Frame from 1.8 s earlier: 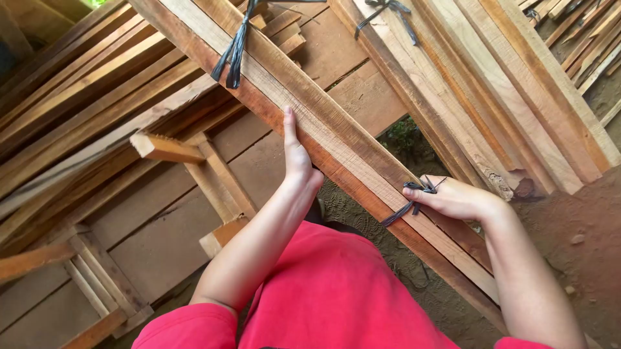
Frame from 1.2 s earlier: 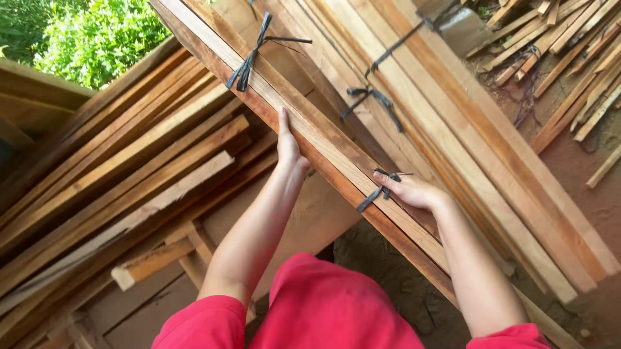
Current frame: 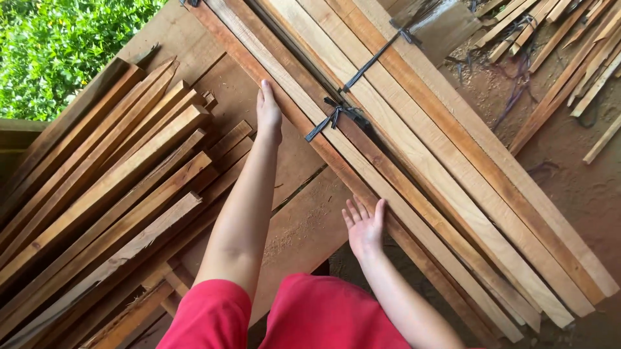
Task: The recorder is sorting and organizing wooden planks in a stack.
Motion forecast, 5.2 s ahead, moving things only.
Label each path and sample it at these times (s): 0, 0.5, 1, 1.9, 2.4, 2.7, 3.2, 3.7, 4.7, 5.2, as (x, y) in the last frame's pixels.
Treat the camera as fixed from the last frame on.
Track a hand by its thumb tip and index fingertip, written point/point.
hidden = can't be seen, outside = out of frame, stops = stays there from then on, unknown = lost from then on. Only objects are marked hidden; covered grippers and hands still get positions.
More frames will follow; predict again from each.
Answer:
tied bundle of wooden planks: (312, 112) (315, 109) (318, 102) (324, 112) (322, 118) (329, 160) stops
left hand: (264, 79)/(267, 84) (263, 68)/(263, 74) (268, 69)/(269, 68) (290, 113)/(297, 111) (305, 114)/(296, 124) (316, 178)/(292, 161) (270, 329)/(235, 318) outside outside outside
right hand: (386, 197)/(366, 198) (381, 193)/(356, 198) (350, 199)/(384, 155) (349, 209)/(382, 162) (361, 214)/(391, 166) (370, 230)/(392, 200) outside/(344, 335) outside (153, 318)/(168, 306) (155, 311)/(168, 298)

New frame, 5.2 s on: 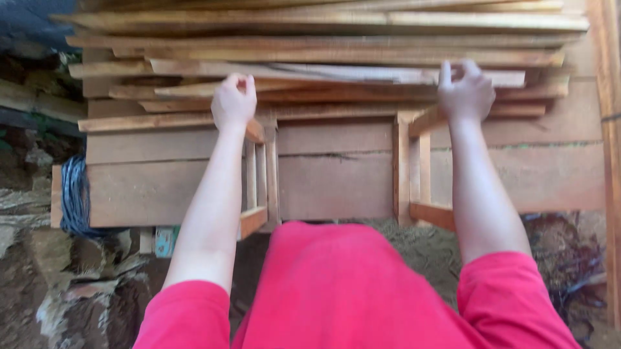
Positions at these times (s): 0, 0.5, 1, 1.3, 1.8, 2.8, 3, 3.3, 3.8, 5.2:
light wooden plank with pointed end: (325, 19) (325, 19) (325, 19) (322, 39) (327, 28) (330, 117) (330, 127) (334, 140) (330, 146) (330, 201)
left hand: (251, 79)/(249, 87) (254, 92)/(244, 93) (301, 50)/(287, 29) (286, 36)/(272, 6) (277, 29)/(265, 8) (278, 137)/(278, 117) (282, 141)/(285, 124) (293, 147)/(294, 134) (295, 154)/(293, 141) (309, 209)/(300, 198)
right hand: (445, 66)/(451, 70) (417, 73)/(439, 65) (359, 47)/(372, 25) (367, 35)/(378, 9) (380, 19)/outside (385, 130)/(386, 109) (378, 136)/(377, 120) (380, 143)/(378, 136) (359, 155)/(363, 139) (339, 209)/(346, 197)

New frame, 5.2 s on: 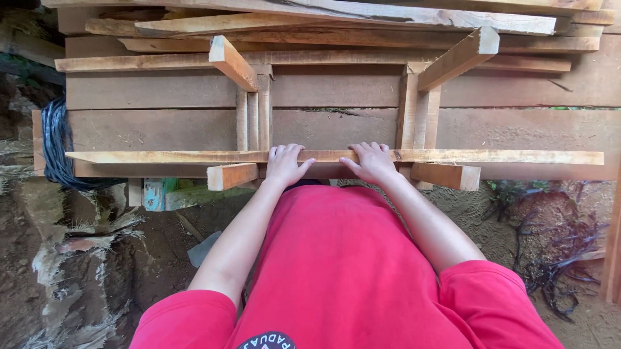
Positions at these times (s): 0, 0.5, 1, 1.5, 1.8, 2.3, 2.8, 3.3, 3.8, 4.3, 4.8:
pale whitish plank with dark streak: (335, 9) (335, 9) (335, 9) (335, 9) (335, 9) (335, 9) (335, 9) (338, 9) (339, 48) stops
left hand: (312, 160)/(302, 149) (308, 160)/(299, 152) (306, 156)/(298, 145) (304, 154)/(301, 148) (304, 156)/(299, 151) (304, 154)/(300, 148) (315, 131)/(310, 129) (294, 31)/(291, 1) (310, 4)/outside (291, 4)/outside outside
right hand: (343, 159)/(350, 149) (341, 160)/(349, 152) (340, 158)/(350, 149) (345, 159)/(346, 147) (345, 160)/(348, 149) (344, 158)/(346, 147) (344, 125)/(348, 118) (371, 31)/(376, 1) outside (371, 5)/outside outside

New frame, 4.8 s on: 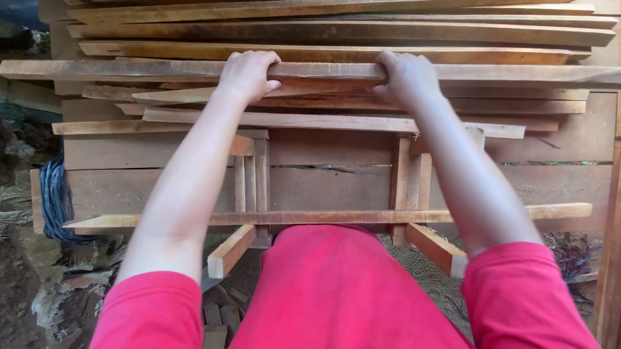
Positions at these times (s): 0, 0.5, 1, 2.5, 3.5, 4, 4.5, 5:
long brown wooden plank: (325, 71) (335, 151) (338, 158) (336, 201) (346, 202) (348, 202) (344, 210) (338, 209)
left hand: (276, 85)/(274, 65) (292, 179)/(292, 153) (299, 172)/(304, 154) (312, 225)/(304, 191) (314, 228)/(308, 198) (313, 227)/(305, 196) (314, 226)/(307, 205) (313, 225)/(306, 204)
right hand: (379, 88)/(383, 65) (383, 171)/(391, 146) (369, 175)/(367, 155) (329, 208)/(339, 197) (333, 215)/(344, 200) (329, 208)/(342, 201) (324, 223)/(341, 212) (323, 221)/(342, 211)

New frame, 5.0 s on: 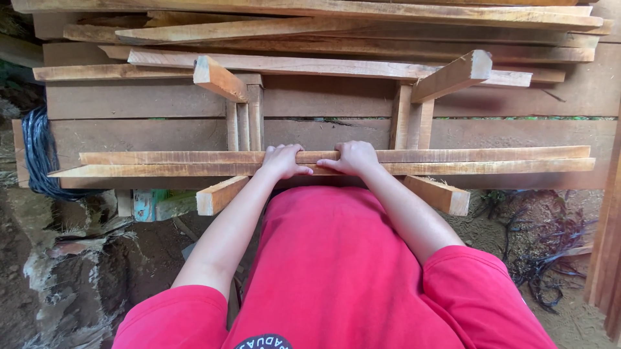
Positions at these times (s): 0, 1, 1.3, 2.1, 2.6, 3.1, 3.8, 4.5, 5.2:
left hand: (310, 172)/(303, 154) (309, 170)/(303, 151) (310, 173)/(303, 154) (310, 174)/(303, 144) (311, 171)/(304, 148) (311, 172)/(304, 141) (312, 168)/(305, 148) (316, 140)/(308, 130) (278, 10)/outside
right hand: (322, 164)/(339, 157) (324, 158)/(338, 152) (323, 162)/(338, 157) (327, 151)/(339, 151) (329, 154)/(342, 154) (328, 159)/(341, 151) (325, 150)/(346, 153) (341, 96)/(350, 87) (369, 22)/(376, 4)

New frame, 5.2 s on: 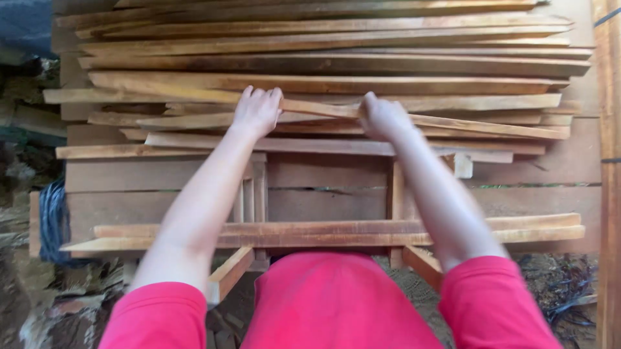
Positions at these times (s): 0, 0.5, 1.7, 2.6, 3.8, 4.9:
shorter golden wooden plank: (335, 111) (336, 155) (337, 190) (335, 222) (338, 217) (339, 224)
left hand: (278, 113)/(275, 97) (298, 181)/(293, 159) (304, 199)/(304, 189) (322, 256)/(307, 215) (313, 264)/(317, 246) (315, 265)/(318, 247)
right hand: (364, 123)/(370, 107) (363, 183)/(358, 152) (346, 203)/(345, 192) (322, 231)/(337, 224) (328, 231)/(339, 222) (325, 240)/(336, 227)

